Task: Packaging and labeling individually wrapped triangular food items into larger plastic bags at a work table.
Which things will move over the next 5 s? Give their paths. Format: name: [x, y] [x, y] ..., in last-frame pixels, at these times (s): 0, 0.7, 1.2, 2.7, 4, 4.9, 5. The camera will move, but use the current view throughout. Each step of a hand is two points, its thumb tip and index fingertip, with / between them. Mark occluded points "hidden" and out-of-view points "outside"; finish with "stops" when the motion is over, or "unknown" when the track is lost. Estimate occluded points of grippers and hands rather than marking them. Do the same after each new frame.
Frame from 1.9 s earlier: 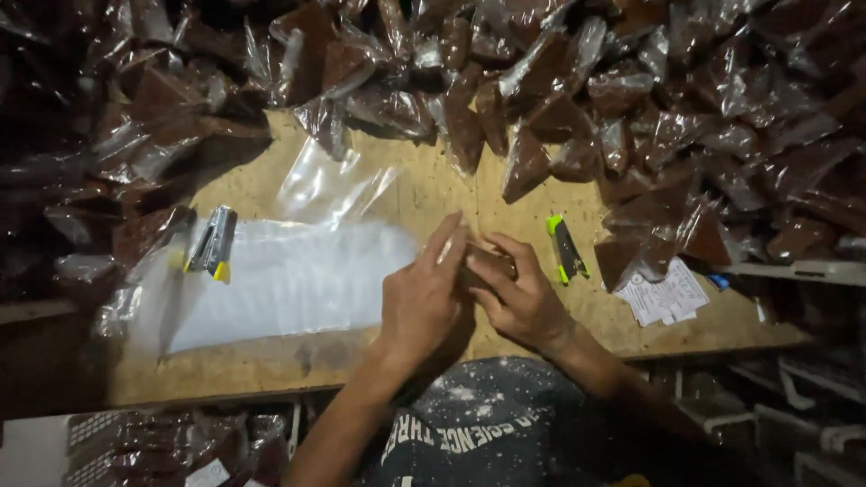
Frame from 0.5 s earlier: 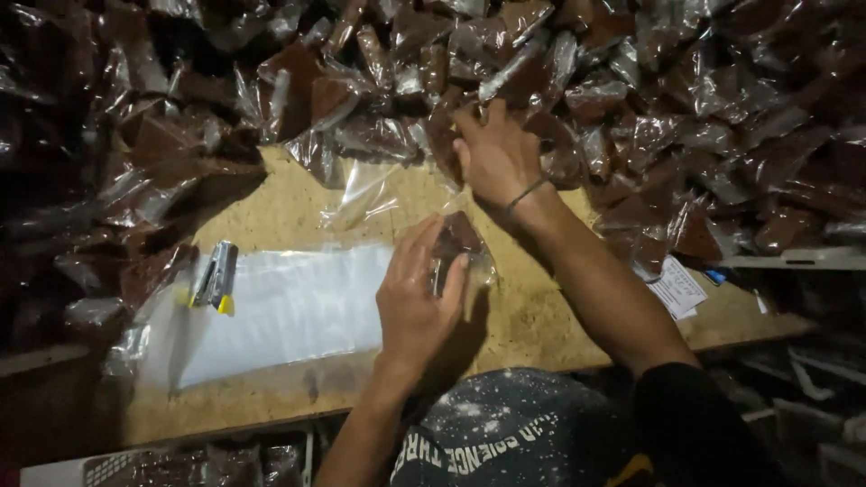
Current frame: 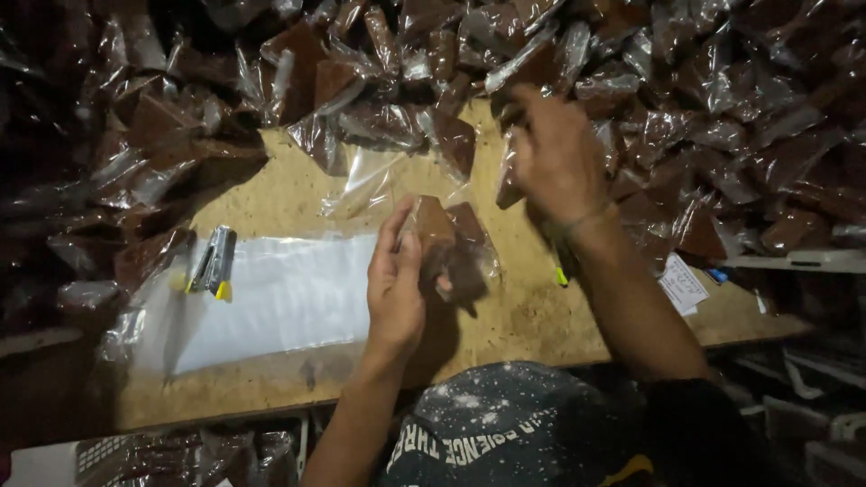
wrapped brown triangular piece: [432, 233] [446, 247] [458, 244] [500, 332] [464, 258] hidden hidden
wrapped brown triangular piece: [530, 119] [549, 183] [508, 240] [509, 313] [477, 248] hidden hidden
left hand: [414, 236]/[417, 202] [443, 253]/[444, 223] [446, 250]/[455, 227] [462, 273]/[447, 253] [503, 292]/[474, 209] [445, 216]/[434, 202] [443, 214]/[438, 202]
right hand: [509, 142]/[510, 104] [539, 203]/[548, 154] [495, 269]/[508, 209] [519, 349]/[515, 302] [467, 286]/[456, 269] [467, 259]/[457, 239] [473, 256]/[464, 243]

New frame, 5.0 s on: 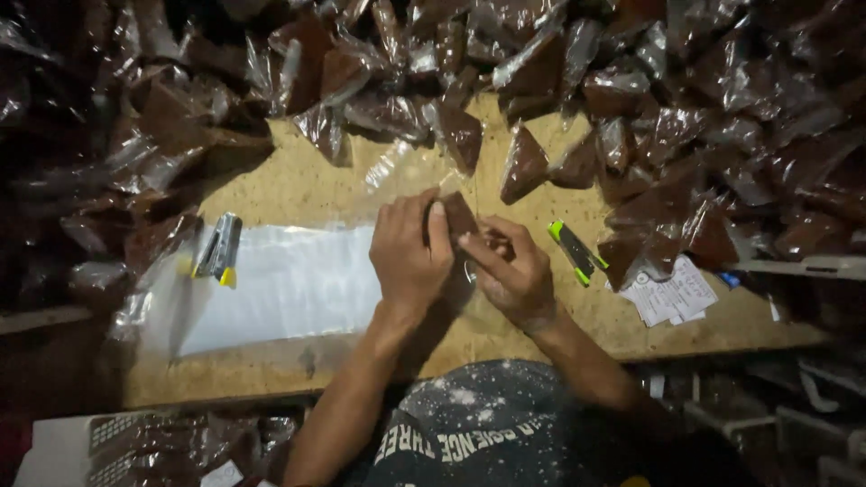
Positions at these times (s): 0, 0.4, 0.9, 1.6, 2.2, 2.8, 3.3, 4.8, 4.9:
clear plastic packaging bag: [459, 243] [465, 241] [458, 232] [440, 232] [440, 232] [440, 232] [443, 220] [462, 218] [463, 216]
wrapped brown triangular piece: [524, 164] [524, 164] [524, 164] [433, 219] [419, 236] [449, 258] [494, 206] [502, 259] [488, 246]
wrapped brown triangular piece: [459, 135] [459, 135] [459, 135] [444, 133] [478, 118] [482, 238] [508, 197] [513, 251] [500, 241]
left hand: [442, 207]/[438, 195] [440, 207]/[437, 188] [443, 193]/[419, 162] [435, 227]/[423, 194] [380, 223]/[416, 193] [431, 241]/[449, 214] [490, 295]/[481, 249] [497, 305]/[519, 286] [500, 305]/[513, 293]
right hand: [472, 250]/[462, 236] [460, 245]/[460, 211] [504, 222]/[495, 183] [430, 166]/[421, 143] [494, 112]/[498, 92] [470, 256]/[476, 202] [493, 223]/[492, 193] [507, 253]/[516, 221] [470, 269]/[499, 221]

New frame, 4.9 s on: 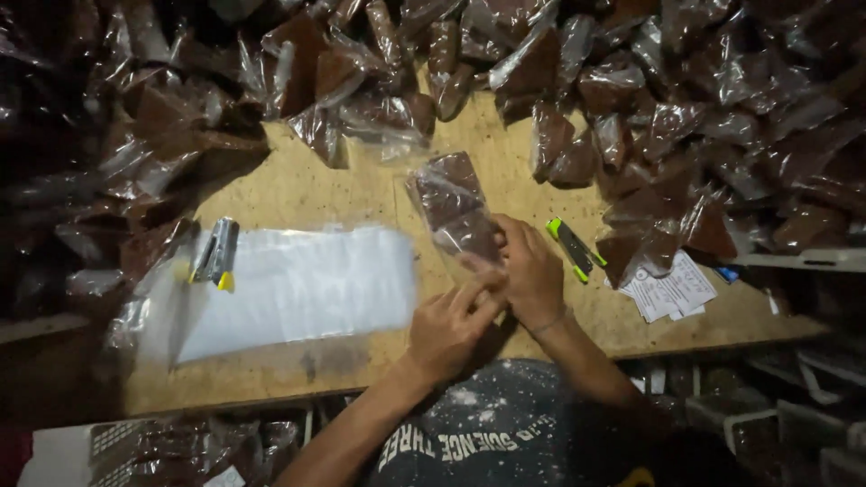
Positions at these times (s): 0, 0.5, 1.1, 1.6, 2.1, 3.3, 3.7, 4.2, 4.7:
clear plastic packaging bag: [457, 216] [447, 198] [436, 195] [436, 195] [436, 195] [436, 195] [436, 195] [435, 198] [446, 209]
wrapped brown triangular piece: [528, 64] [528, 64] [518, 81] [413, 230] [424, 234] [448, 273] [456, 286] [516, 305] [459, 285]
wrapped brown triangular piece: hidden hidden hidden [496, 22] [504, 173] [464, 254] [471, 264] [533, 292] [470, 275]
left hand: [497, 305]/[509, 292] [459, 290]/[466, 238] [456, 251]/[437, 212] [414, 238]/[403, 203] [392, 237]/[405, 211] [432, 262]/[434, 212] [432, 249]/[454, 224] [482, 282]/[472, 272] [449, 303]/[425, 262]
right hand: [467, 269]/[495, 220] [489, 254]/[486, 239] [498, 111]/[507, 74] [468, 43]/outside [494, 204]/[508, 125] [467, 281]/[474, 244] [475, 289]/[486, 257] [536, 338]/[547, 297] [477, 300]/[478, 285]

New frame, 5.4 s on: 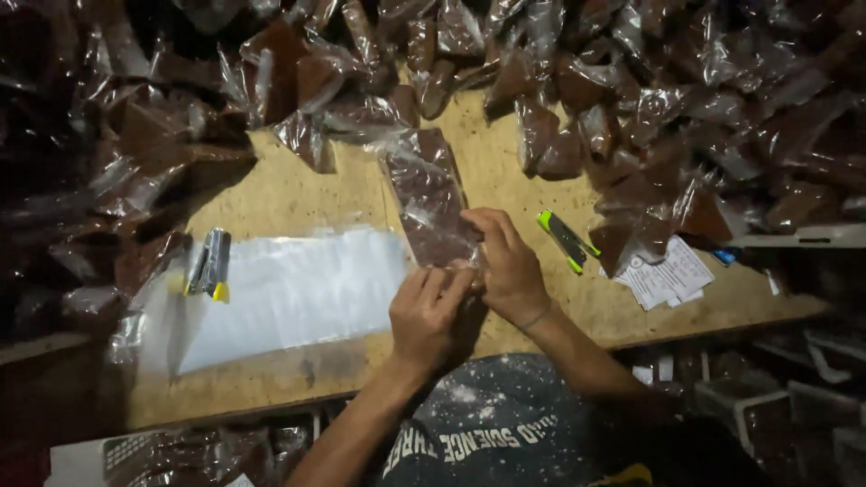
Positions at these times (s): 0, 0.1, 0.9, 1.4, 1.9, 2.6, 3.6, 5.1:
clear plastic packaging bag: [433, 206] [433, 200] [428, 191] [428, 191] [437, 214] [436, 226] [438, 225] [432, 194]
white printed paper label: [678, 269] [678, 269] [683, 266] [500, 303] [454, 239] [450, 238] [440, 235] [419, 178]
left hand: [481, 287]/[481, 271] [481, 289]/[479, 272] [448, 282]/[438, 257] [472, 289]/[469, 282] [503, 311]/[503, 309] [428, 203]/[420, 171] [446, 224]/[418, 173] [460, 223]/[445, 172]
right hand: [453, 255]/[466, 212] [465, 247]/[461, 213] [687, 272]/[704, 280] [520, 306]/[524, 290] [474, 261]/[493, 257] [459, 248]/[486, 237] [453, 238]/[483, 233] [494, 262]/[470, 230]

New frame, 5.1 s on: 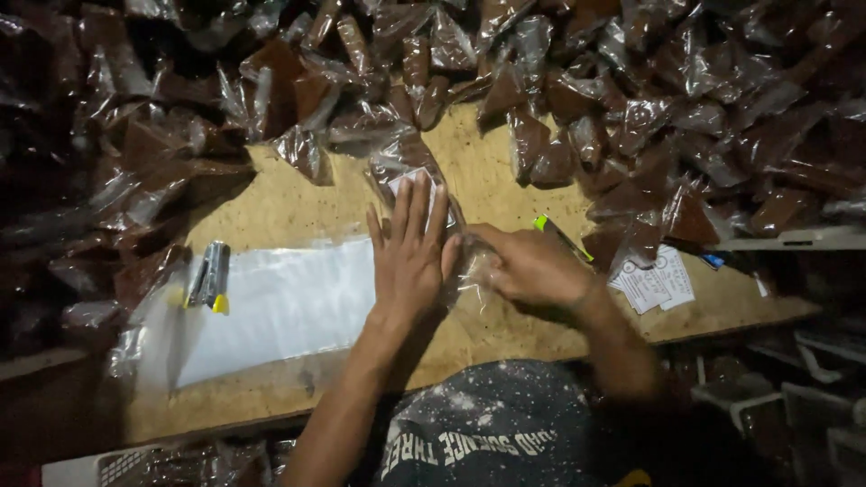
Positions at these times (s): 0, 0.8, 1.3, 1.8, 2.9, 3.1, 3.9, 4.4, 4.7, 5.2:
clear plastic packaging bag: [430, 210] [410, 206] [410, 206] [410, 206] [417, 198] [420, 207] [430, 215] [430, 205] [431, 207] [491, 305]
wrapped brown triangular piece: [503, 93] [427, 213] [398, 243] [419, 233] [500, 285] [498, 291] hidden hidden hidden hidden
wrapped brown triangular piece: [539, 87] [539, 87] [471, 104] [425, 226] [503, 277] [499, 287] hidden hidden hidden hidden
white printed paper label: [418, 196] [394, 191] [394, 191] [394, 191] [411, 196] [413, 201] [419, 203] [414, 190] [409, 193] hidden
left hand: [458, 238]/[443, 189] [443, 232]/[387, 184] [355, 235]/[418, 209] [439, 249]/[422, 207] [470, 270]/[476, 247] [495, 280]/[495, 254] [505, 310]/[504, 275] [500, 294]/[495, 273] [449, 294]/[428, 242] [491, 252]/[485, 148]
right hand: [492, 274]/[467, 244] [430, 187]/[413, 158] [469, 103]/[484, 84] [448, 260]/[444, 211] [499, 307]/[514, 262] [488, 302]/[487, 271] [496, 266]/[505, 228] [477, 258]/[480, 225] [487, 265]/[481, 215] [543, 303]/[526, 296]

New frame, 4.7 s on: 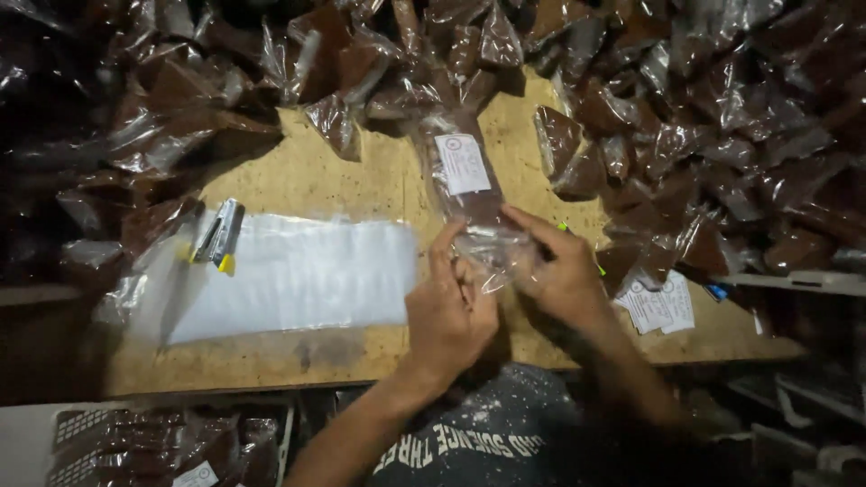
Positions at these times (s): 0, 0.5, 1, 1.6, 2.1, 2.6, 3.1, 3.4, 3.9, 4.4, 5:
clear plastic packaging bag: [467, 187] [529, 286] [518, 288] [513, 281] [505, 272] [477, 278] [499, 263] [502, 271] [506, 264] [510, 285] [496, 281]
left hand: [471, 278]/[460, 222] [545, 231]/[554, 125] [522, 238]/[534, 243] [510, 225]/[522, 225] [494, 230]/[511, 224] [458, 221]/[474, 220] [504, 281]/[503, 235] [485, 271]/[490, 256] [469, 257]/[472, 252] [479, 308]/[460, 300] [505, 279]/[502, 273]
right hand: [510, 255]/[510, 205] [569, 296]/[553, 287] [537, 318]/[540, 297] [567, 264]/[579, 267] [545, 234]/[546, 218] [615, 221]/[612, 215] [518, 251]/[510, 222] [585, 240]/[565, 230] [571, 292]/[550, 242] [536, 266]/[584, 284] [654, 190]/[707, 149]

